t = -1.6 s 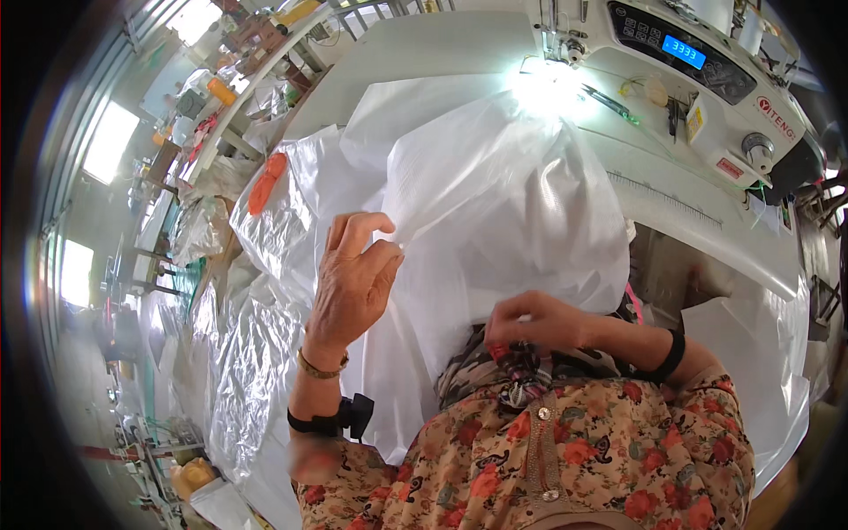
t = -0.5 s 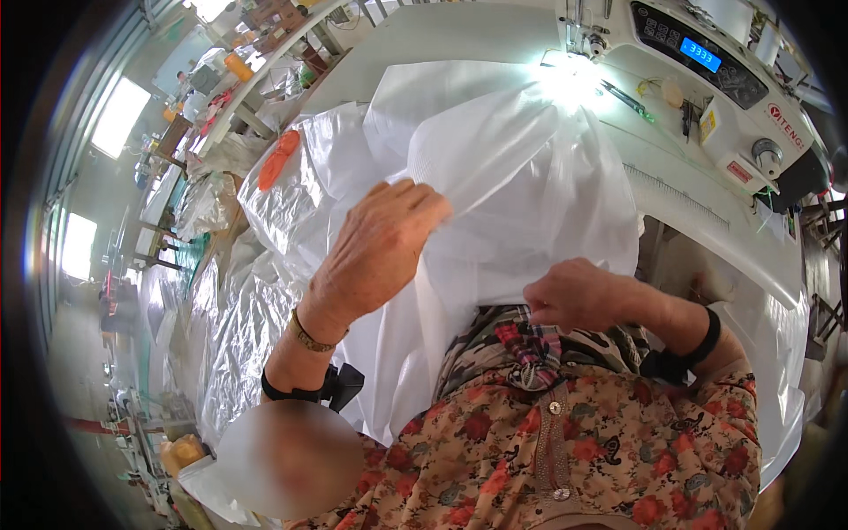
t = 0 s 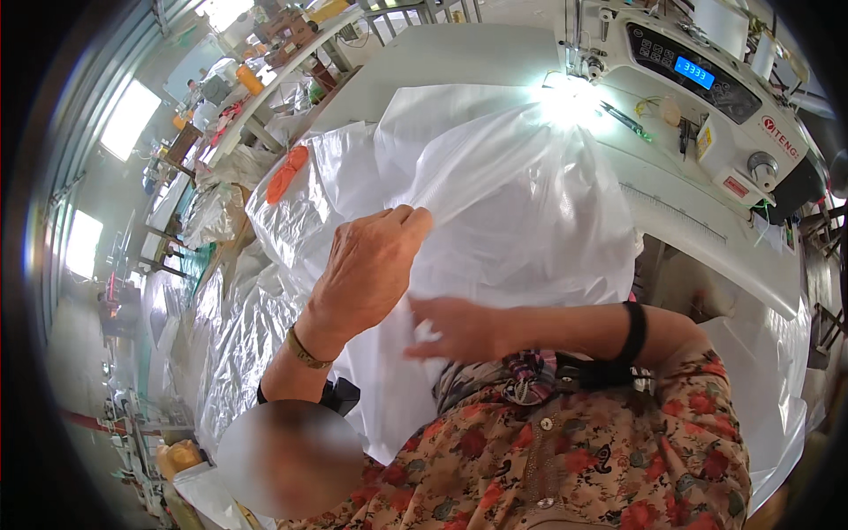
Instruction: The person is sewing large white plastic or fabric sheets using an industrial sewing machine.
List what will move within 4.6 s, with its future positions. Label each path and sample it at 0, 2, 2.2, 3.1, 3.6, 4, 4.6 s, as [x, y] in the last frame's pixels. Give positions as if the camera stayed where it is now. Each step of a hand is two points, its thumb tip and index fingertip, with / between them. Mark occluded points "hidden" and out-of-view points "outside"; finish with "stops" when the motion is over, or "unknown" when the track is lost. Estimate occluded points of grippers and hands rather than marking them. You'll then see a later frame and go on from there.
large white plastic sheet: [464, 225] [469, 219] [465, 217] [484, 207] [496, 177] [489, 189] [472, 198]
left hand: [408, 245]/[414, 236] [478, 269]/[474, 274] [482, 266]/[476, 276] [486, 268]/[479, 282] [454, 189]/[454, 187] [491, 266]/[490, 262] [516, 280]/[513, 280]
right hand: [406, 354]/[402, 314] [551, 341]/[551, 321] [539, 344]/[549, 333] [459, 336]/[469, 327] [428, 198]/[429, 181] [588, 249]/[599, 227] [536, 308]/[546, 306]

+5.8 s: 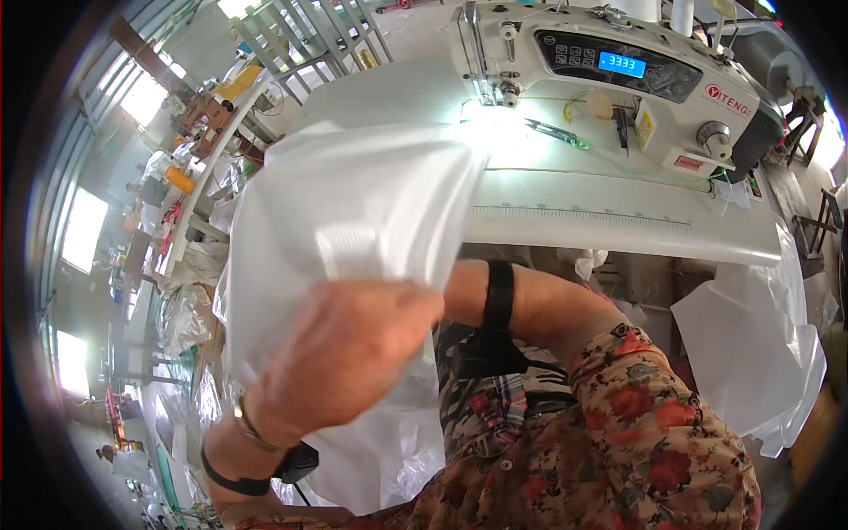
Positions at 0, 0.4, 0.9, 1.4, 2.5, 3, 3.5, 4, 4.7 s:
large white plastic sheet: [351, 232] [375, 276] [370, 293] [373, 304] [370, 302] [365, 307] [359, 312] [369, 306] [366, 308]
left hand: [412, 328]/[407, 329] [444, 358]/[440, 360] [458, 364]/[458, 360] [453, 361]/[454, 351] [460, 337]/[447, 319] [453, 341]/[451, 311] [448, 342]/[424, 315] [458, 356]/[443, 339] [455, 345]/[446, 332]
right hand: [314, 336]/[305, 325] [480, 317]/[480, 307] [465, 278]/[451, 257] [491, 251]/[482, 237] [492, 242]/[483, 229] [484, 290]/[470, 283] [482, 285]/[474, 270] [504, 279]/[495, 267] [498, 245]/[485, 238]

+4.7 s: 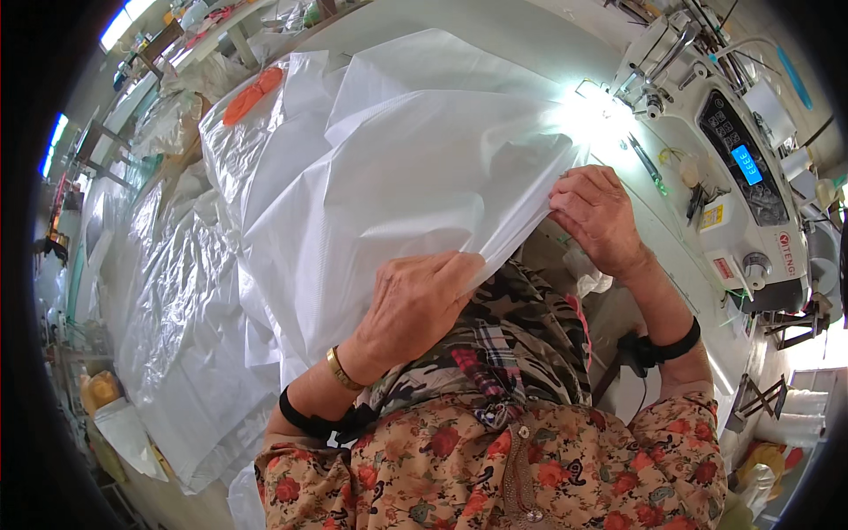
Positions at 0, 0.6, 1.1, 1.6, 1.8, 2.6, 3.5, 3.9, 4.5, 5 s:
large white plastic sheet: [395, 192] [396, 187] [397, 198] [398, 213] [392, 210] [409, 209] [411, 184] [384, 204] [389, 199] [394, 186]
left hand: [471, 286]/[475, 268] [487, 273]/[499, 261] [504, 288]/[502, 280] [478, 292]/[477, 287] [478, 293]/[473, 290] [483, 292]/[474, 292] [453, 300]/[461, 293] [449, 293]/[459, 279] [478, 277]/[474, 264] [449, 276]/[462, 257]
right hand: [557, 217]/[556, 203] [569, 204]/[571, 193] [560, 230]/[564, 221] [521, 265]/[529, 261] [519, 268]/[530, 258] [454, 335]/[460, 330] [476, 285]/[475, 278] [518, 225]/[524, 216] [525, 230]/[533, 217] [555, 187]/[565, 176]

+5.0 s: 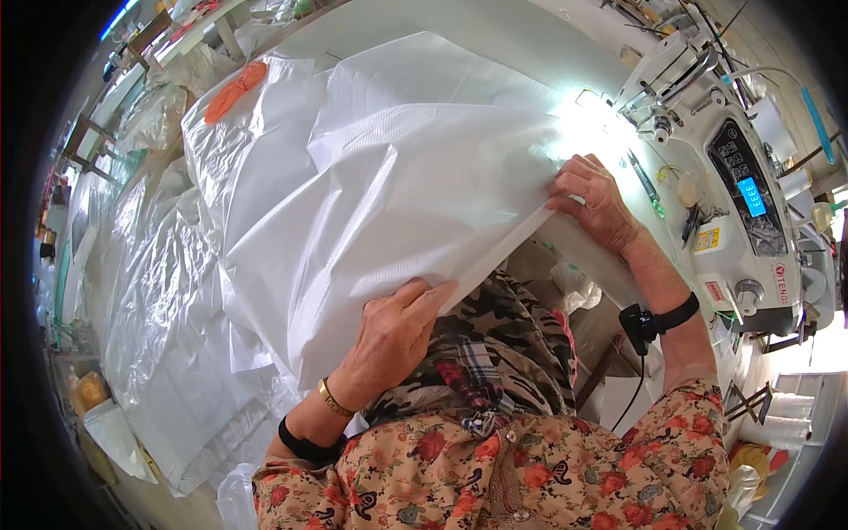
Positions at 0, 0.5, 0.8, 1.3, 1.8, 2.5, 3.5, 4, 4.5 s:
large white plastic sheet: [378, 205] [423, 191] [441, 181] [445, 144] [435, 151] [418, 187] [421, 180] [413, 179] [451, 192]
left hand: [436, 306]/[450, 287] [475, 332]/[486, 327] [490, 310]/[490, 311] [538, 226]/[535, 228] [581, 189]/[580, 178] [458, 154]/[470, 112] stops
right hand: [550, 207]/[561, 196] [570, 170]/[592, 160] [575, 173]/[594, 161] [576, 176]/[591, 166] [593, 178]/[591, 168] [526, 251]/[524, 249] [453, 239]/[450, 252] [410, 254]/[412, 259] [510, 311]/[506, 321]

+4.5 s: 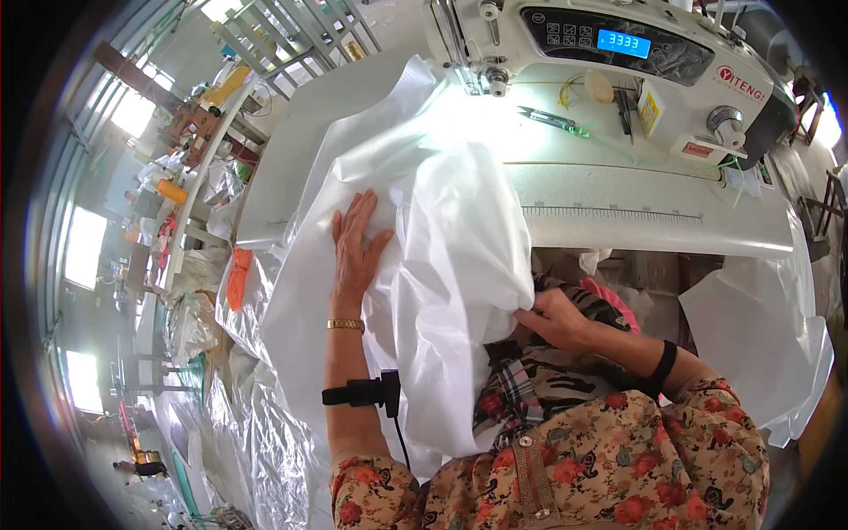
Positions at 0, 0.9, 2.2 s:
right hand: [512, 320]/[521, 327] [490, 328]/[471, 319] [457, 382]/[443, 380]

